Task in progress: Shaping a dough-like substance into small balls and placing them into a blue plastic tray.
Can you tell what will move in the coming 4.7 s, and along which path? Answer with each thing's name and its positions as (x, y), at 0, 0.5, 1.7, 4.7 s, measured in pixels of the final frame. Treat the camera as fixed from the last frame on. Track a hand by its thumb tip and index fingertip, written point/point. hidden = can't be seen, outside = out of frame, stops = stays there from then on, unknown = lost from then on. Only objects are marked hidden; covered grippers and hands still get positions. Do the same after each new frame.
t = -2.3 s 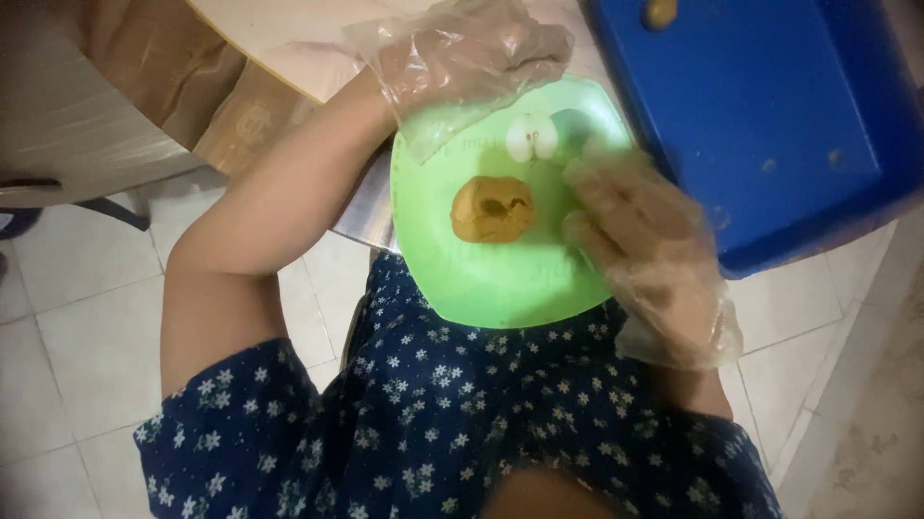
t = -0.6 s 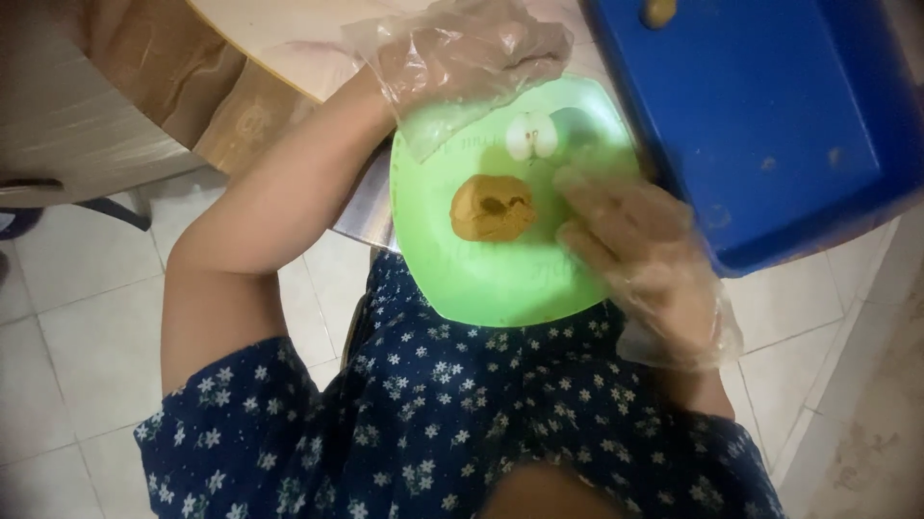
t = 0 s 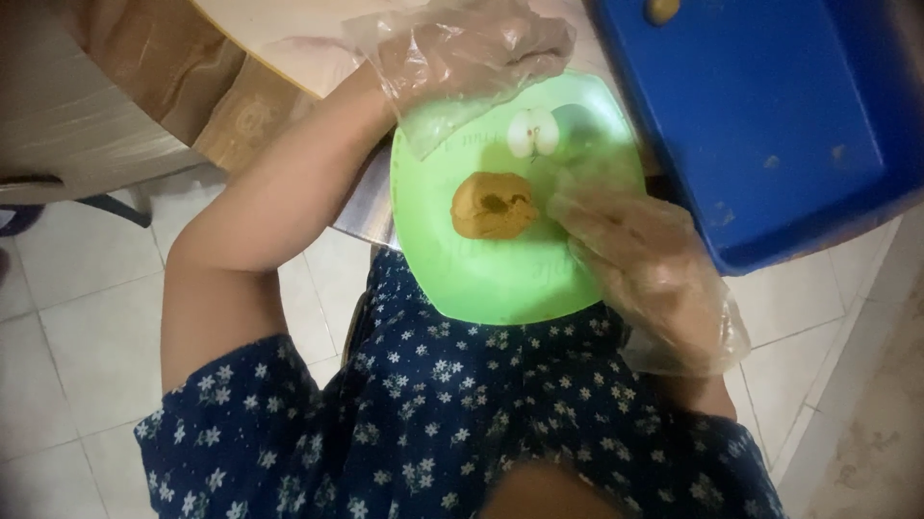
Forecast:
right hand: (569, 232)/(561, 207) (567, 195)/(562, 168) (546, 193)/(517, 206) unknown

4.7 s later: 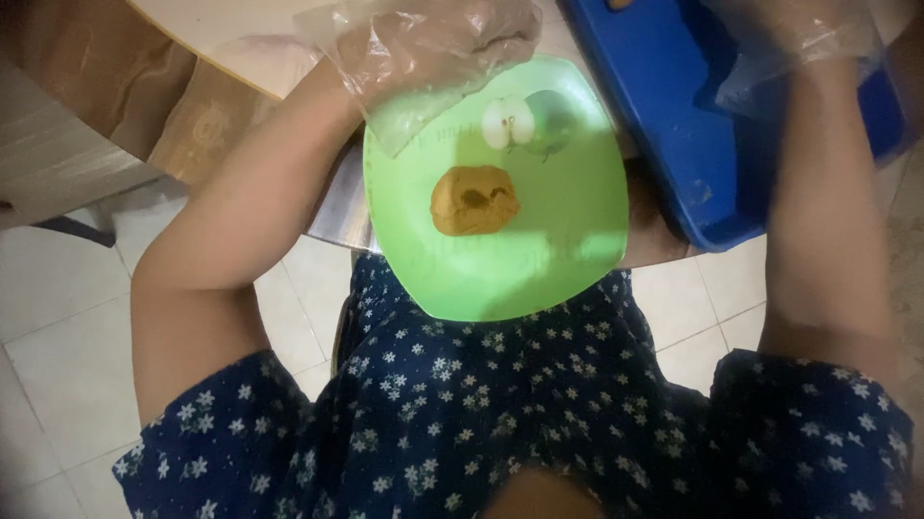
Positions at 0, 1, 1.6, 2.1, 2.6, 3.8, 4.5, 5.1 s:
left hand: (519, 47)/(502, 62) (530, 40)/(536, 21) (527, 45)/(509, 59) stops

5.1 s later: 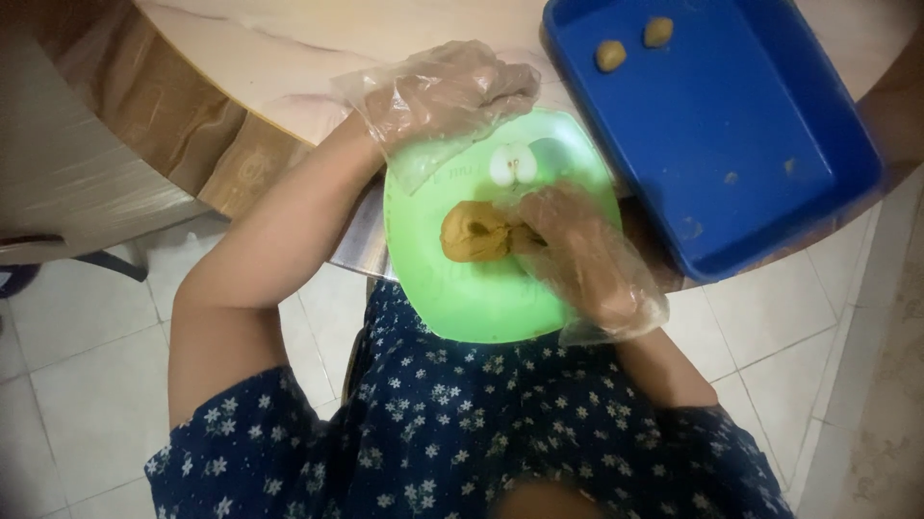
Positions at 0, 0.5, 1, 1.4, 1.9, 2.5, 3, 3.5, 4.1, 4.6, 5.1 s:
right hand: (482, 244)/(472, 214) (520, 236)/(512, 229) (526, 235)/(515, 220) (528, 235)/(515, 227) (525, 235)/(521, 239) (527, 232)/(518, 226) (524, 232)/(515, 231) (527, 235)/(518, 229) (525, 233)/(520, 230) (524, 232)/(521, 231) (536, 232)/(519, 220)

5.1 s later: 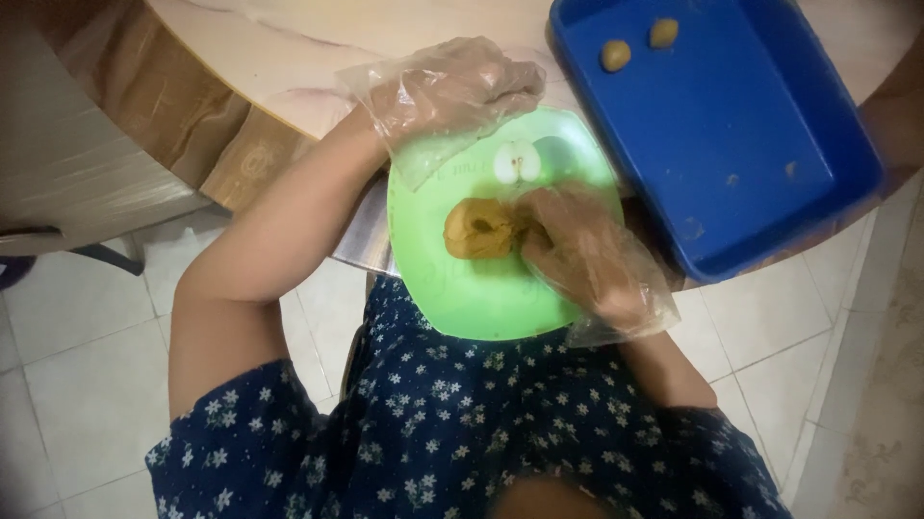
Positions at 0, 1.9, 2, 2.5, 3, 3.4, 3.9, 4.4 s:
right hand: (539, 231)/(522, 219) (505, 237)/(512, 197) (506, 233)/(501, 204) (522, 221)/(531, 221) (530, 226)/(532, 223) (580, 207)/(559, 182) (548, 247)/(537, 224) (567, 235)/(546, 221)

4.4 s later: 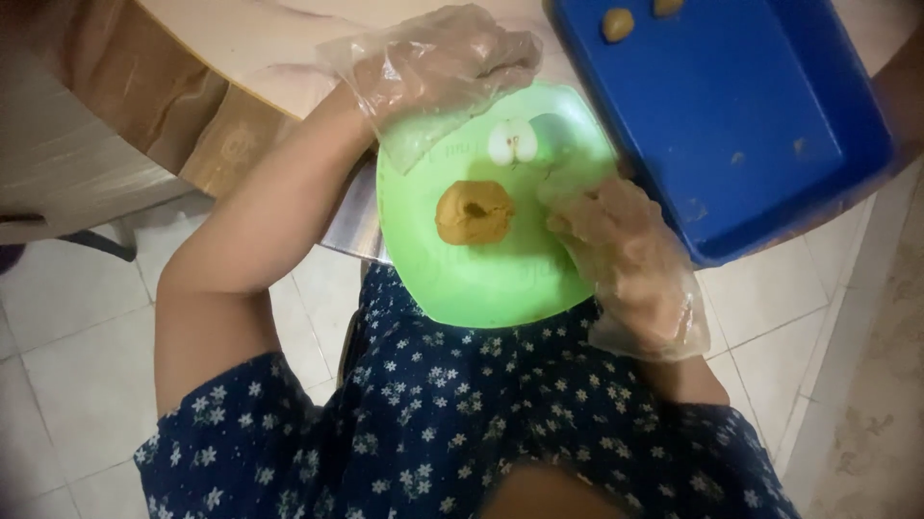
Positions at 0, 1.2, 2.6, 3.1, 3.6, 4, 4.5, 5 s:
blue plastic tray: (718, 95) (718, 95) (718, 95) (718, 95) (718, 95) (701, 68) (685, 59) (687, 61)
left hand: (527, 71)/(509, 87) (521, 71)/(508, 86) (523, 71)/(511, 82) (521, 72)/(506, 86) (519, 68)/(504, 85) (529, 69)/(517, 76) (501, 85)/(515, 73) (455, 102)/(463, 97)
right hand: (565, 219)/(544, 205) (548, 199)/(528, 175) (527, 248)/(530, 198) (514, 257)/(510, 199) (794, 185)/(843, 158) (770, 158)/(752, 131) (766, 191)/(762, 142) (730, 177)/(772, 159)

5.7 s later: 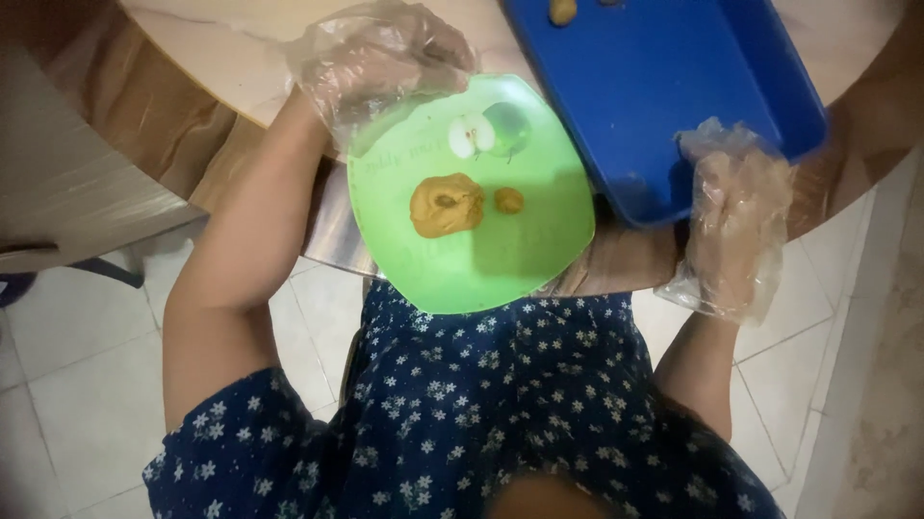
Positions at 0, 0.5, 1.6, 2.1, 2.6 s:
right hand: (736, 190)/(761, 171) (709, 176)/(761, 143) (736, 198)/(736, 161) (709, 193)/(750, 162) (710, 190)/(749, 158)

